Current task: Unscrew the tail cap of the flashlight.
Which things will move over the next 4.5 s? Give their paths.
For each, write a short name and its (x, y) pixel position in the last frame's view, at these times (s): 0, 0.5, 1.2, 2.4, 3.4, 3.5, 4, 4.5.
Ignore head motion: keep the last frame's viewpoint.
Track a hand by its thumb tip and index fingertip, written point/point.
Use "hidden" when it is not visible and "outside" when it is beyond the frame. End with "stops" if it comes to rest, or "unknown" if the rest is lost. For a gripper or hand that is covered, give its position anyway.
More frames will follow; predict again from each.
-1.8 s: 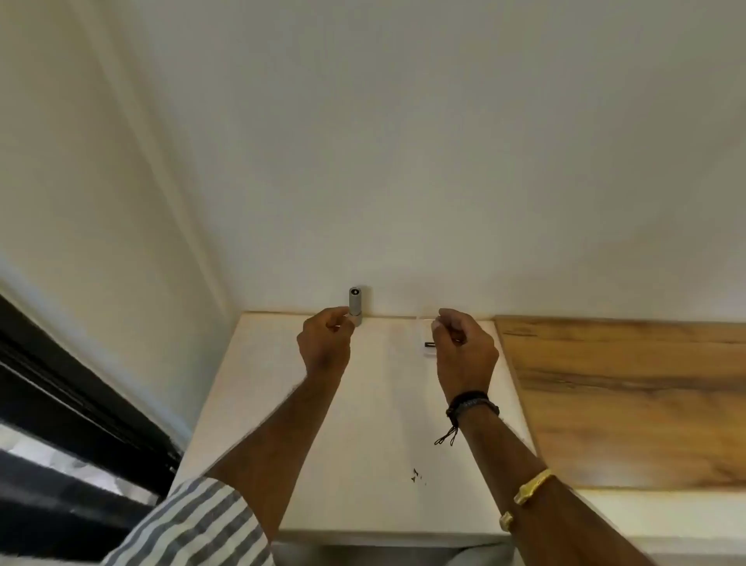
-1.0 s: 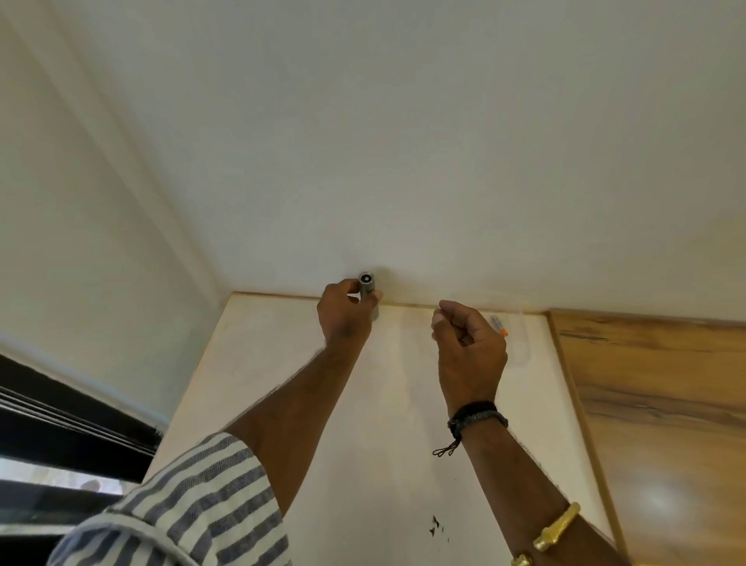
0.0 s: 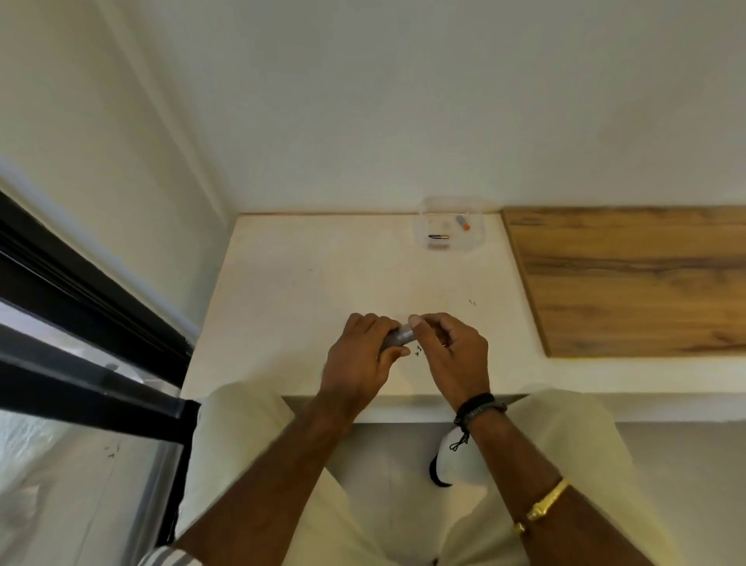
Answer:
silver flashlight body: (394, 338) (394, 349) (395, 350) (399, 356) (398, 354) (400, 355) (402, 351) (405, 348)
flashlight tail cap: (413, 331) (413, 343) (416, 348) (420, 352) (420, 353) (421, 354) (423, 350) (424, 349)
left hand: (406, 344)/(397, 328) (408, 352)/(402, 336) (406, 355)/(399, 336) (409, 361)/(406, 344) (408, 359)/(408, 344) (411, 361)/(409, 344) (406, 354)/(407, 340) (406, 354)/(408, 337)
right hand: (417, 317)/(414, 321) (414, 335)/(413, 334) (422, 356)/(414, 335) (419, 343)/(421, 338) (411, 350)/(419, 329) (417, 348)/(418, 341) (409, 356)/(419, 324) (423, 357)/(418, 339)

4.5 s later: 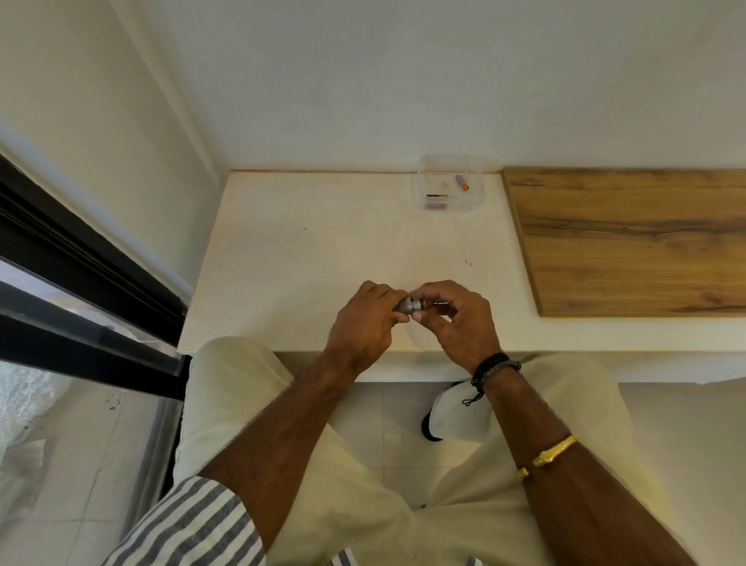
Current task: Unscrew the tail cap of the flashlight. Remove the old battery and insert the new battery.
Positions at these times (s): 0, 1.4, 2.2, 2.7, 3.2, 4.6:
silver flashlight body: (400, 306) (394, 298) (398, 298) (381, 260) stops
flashlight tail cap: (418, 305) (457, 287) stops
black battery holder: hidden hidden (416, 308) (441, 292) (445, 284) (418, 299)
left hand: (401, 310)/(403, 294) (382, 306)/(397, 291) (390, 296)/(403, 286) (384, 265)/(388, 253) (383, 265)/(387, 251) (413, 312)/(411, 281)
right hand: (418, 313)/(413, 296) (452, 284)/(462, 276) (424, 308)/(416, 305) (444, 298)/(442, 293) (451, 289)/(448, 284) (427, 300)/(424, 304)

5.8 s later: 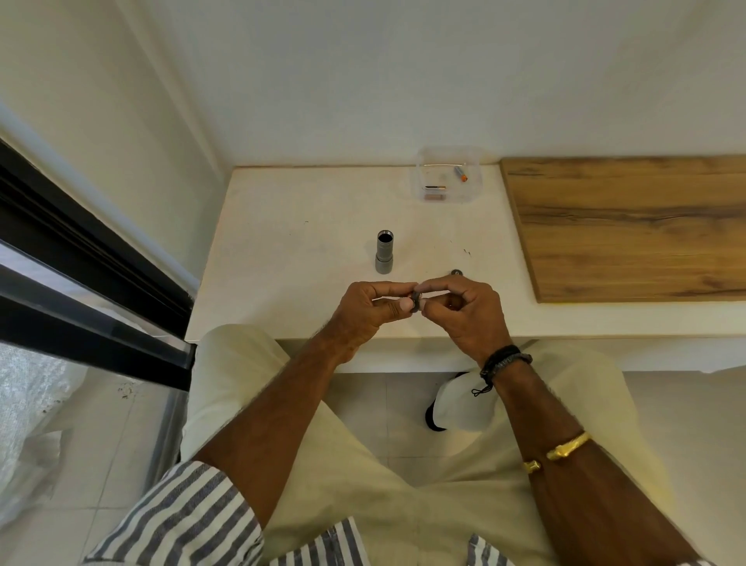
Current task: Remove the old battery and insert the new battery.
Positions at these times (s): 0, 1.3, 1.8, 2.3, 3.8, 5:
black battery holder: (415, 300) (412, 284) (410, 287) (413, 287) (408, 301) (411, 295)
right hand: (428, 301)/(418, 288) (460, 272)/(461, 263) (469, 269)/(471, 264) (468, 271)/(473, 263) (409, 311)/(405, 306) (419, 296)/(419, 289)

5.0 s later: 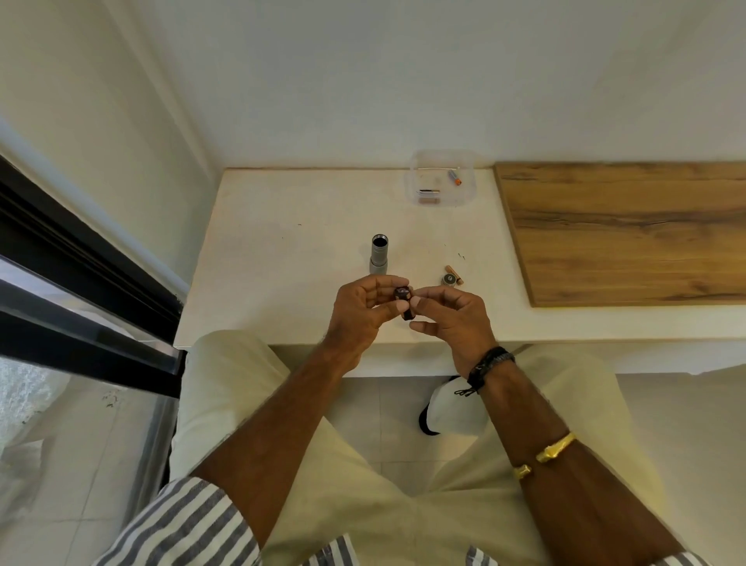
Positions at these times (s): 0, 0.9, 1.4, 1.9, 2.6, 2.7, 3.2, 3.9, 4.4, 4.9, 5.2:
black battery holder: (404, 301) (415, 311) (408, 303) (408, 295) (402, 297) (403, 298) (407, 300) (417, 309) (412, 303) (403, 293) (399, 288)
copper-colored battery: hidden hidden (422, 299) (470, 269) (462, 272) stops
copper-colored battery: hidden hidden hidden (408, 302) (402, 300) (403, 300) hidden hidden hidden (444, 281) (477, 268)
left hand: (403, 305)/(404, 282) (413, 314)/(416, 295) (408, 299)/(403, 282) (398, 289)/(404, 282) (392, 285)/(404, 281) (395, 287)/(403, 280) (401, 296)/(406, 284) (411, 307)/(416, 289) (406, 300)/(410, 287) (393, 287)/(399, 282) (389, 284)/(396, 281)
right hand: (413, 302)/(413, 295) (420, 314)/(420, 302) (424, 292)/(426, 283) (471, 280)/(478, 271) (466, 276)/(471, 271) (460, 273)/(460, 269) (414, 296)/(413, 292) (420, 307)/(424, 302) (419, 297)/(418, 294) (451, 274)/(456, 266) (477, 280)/(484, 272)

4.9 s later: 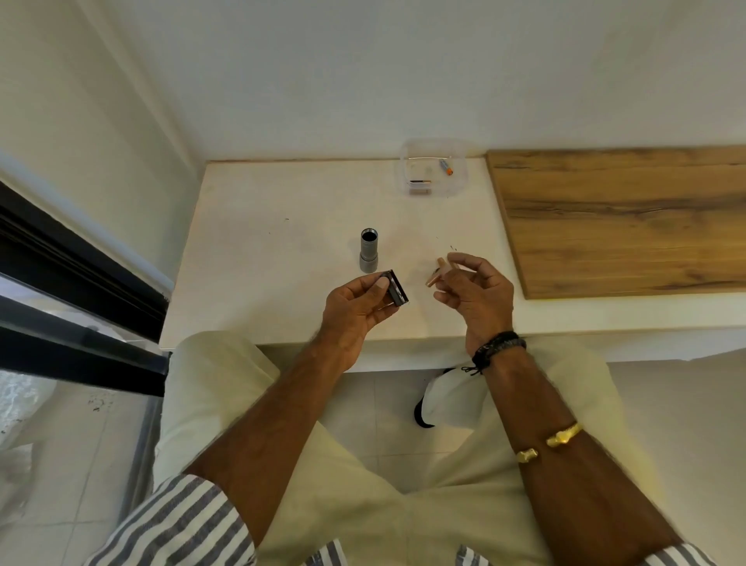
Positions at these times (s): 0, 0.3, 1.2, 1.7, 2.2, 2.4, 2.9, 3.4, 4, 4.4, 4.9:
black battery holder: (394, 288) (390, 283) (368, 263) (348, 247) (346, 244) (347, 245) (365, 268) (391, 292) (394, 301) (393, 303) (399, 297)
copper-colored battery: (436, 275) (469, 261) (464, 263) stops
black and copper battery: (420, 181) (420, 181) (420, 181) (420, 181) (416, 177) (413, 162) (399, 245) (406, 290) (402, 297) (398, 302) (402, 296)
left hand: (383, 283)/(389, 278) (379, 279)/(386, 276) (358, 261)/(367, 254) (337, 246)/(347, 238) (335, 245)/(346, 236) (337, 244)/(348, 236) (355, 259)/(367, 258) (381, 284)/(390, 278) (389, 294)/(394, 283) (388, 296)/(394, 283) (393, 293)/(400, 285)
right hand: (442, 268)/(448, 260) (469, 273)/(477, 265) (459, 237)/(458, 228) (436, 166)/(425, 167) (432, 170)/(427, 171) (422, 169)/(418, 165) (409, 252)/(403, 241) (417, 289)/(418, 271) (406, 293)/(404, 280) (407, 298)/(403, 282) (410, 292)/(415, 275)

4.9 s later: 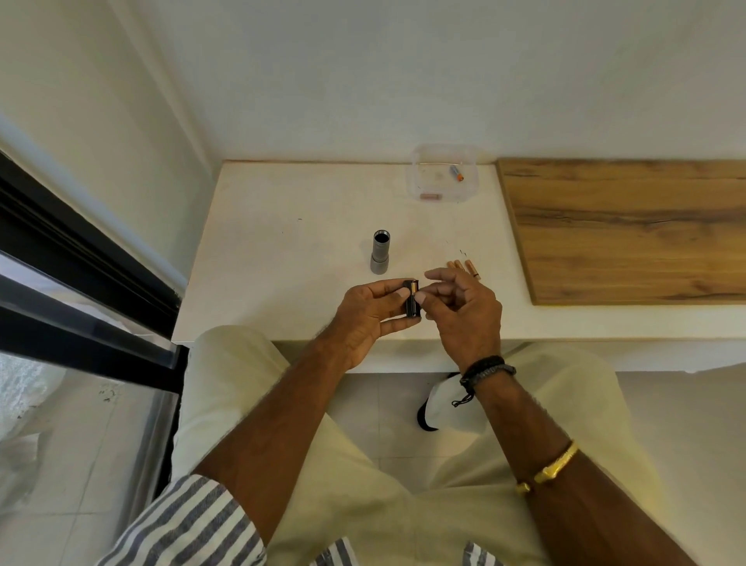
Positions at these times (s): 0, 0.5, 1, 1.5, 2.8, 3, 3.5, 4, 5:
black battery holder: (411, 298) (379, 276) (356, 265) (361, 260) (400, 294) (403, 297) (404, 302) (407, 300) (361, 265)
black and copper battery: (414, 296) (394, 283) (376, 270) (359, 258) hidden hidden hidden hidden hidden
reddish copper battery: (430, 196) (430, 196) (430, 196) (430, 196) (418, 288) (413, 293) (410, 304) (410, 302) hidden
left hand: (405, 293)/(412, 286) (370, 273)/(380, 267) (351, 262)/(356, 255) (354, 258)/(364, 250) (393, 290)/(398, 284) (399, 293)/(402, 285) (401, 294)/(404, 284) (402, 293)/(409, 283) (355, 259)/(362, 257)
right hand: (422, 292)/(428, 276) (446, 225)/(444, 217) (443, 179)/(439, 176) (446, 183)/(434, 189) (432, 274)/(436, 273) (424, 280)/(427, 277) (416, 291)/(416, 282) (417, 295)/(417, 280) (457, 167)/(456, 165)

